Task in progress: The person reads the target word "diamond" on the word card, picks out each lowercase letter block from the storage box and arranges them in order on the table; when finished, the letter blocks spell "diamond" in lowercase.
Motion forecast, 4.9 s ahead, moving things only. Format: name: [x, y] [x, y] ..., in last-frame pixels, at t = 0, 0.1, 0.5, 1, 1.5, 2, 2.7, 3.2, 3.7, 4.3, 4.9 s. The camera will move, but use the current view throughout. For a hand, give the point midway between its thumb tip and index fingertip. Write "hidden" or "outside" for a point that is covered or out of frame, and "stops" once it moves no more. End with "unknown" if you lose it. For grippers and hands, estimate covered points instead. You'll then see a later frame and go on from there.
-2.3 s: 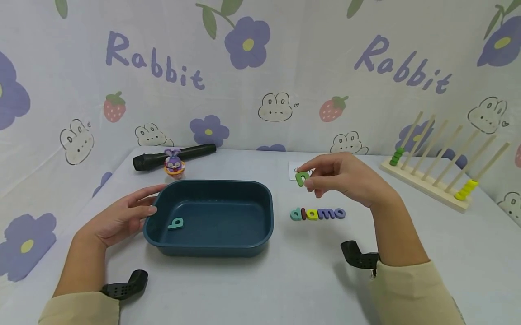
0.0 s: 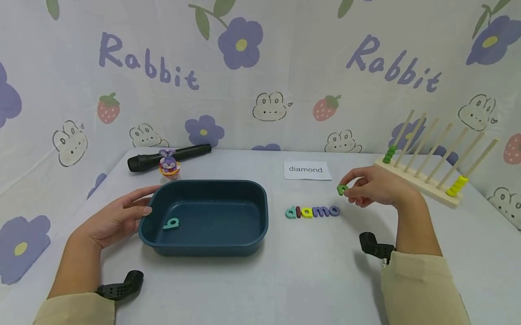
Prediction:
green letter n block: [343, 190] [343, 192] [346, 202] [346, 209] stops
right hand: [338, 189] [338, 191] [342, 199] [342, 207] [342, 206] [341, 196] [296, 165] [250, 167] [221, 172] [207, 187] [205, 201]

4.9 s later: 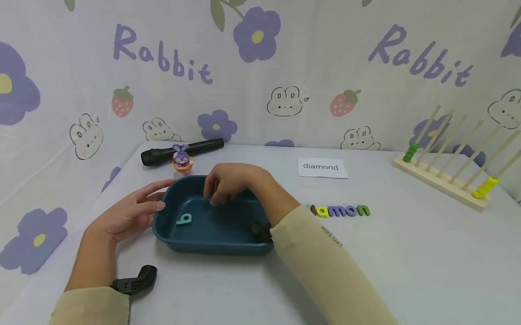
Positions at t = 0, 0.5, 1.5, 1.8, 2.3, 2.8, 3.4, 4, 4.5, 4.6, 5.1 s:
teal letter d block: [185, 219] [185, 219] [183, 225] [188, 233] [187, 217] [193, 178] [204, 180] [216, 169] [232, 167] [238, 167] [268, 175]
right hand: [218, 198] [208, 210] [198, 221] [200, 229] [201, 212] [200, 176] [209, 178] [223, 171] [240, 170] [245, 170] [272, 177]

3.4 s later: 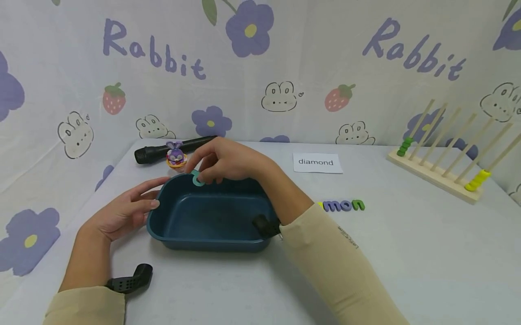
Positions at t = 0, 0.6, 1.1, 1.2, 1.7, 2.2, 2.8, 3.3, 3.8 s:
teal letter d block: [198, 178] [210, 166] [227, 164] [233, 164] [263, 172] [290, 178] [324, 186] [354, 185] [370, 190]
right hand: [203, 175] [218, 168] [234, 167] [240, 167] [267, 173] [292, 180] [322, 186] [349, 185] [364, 190]

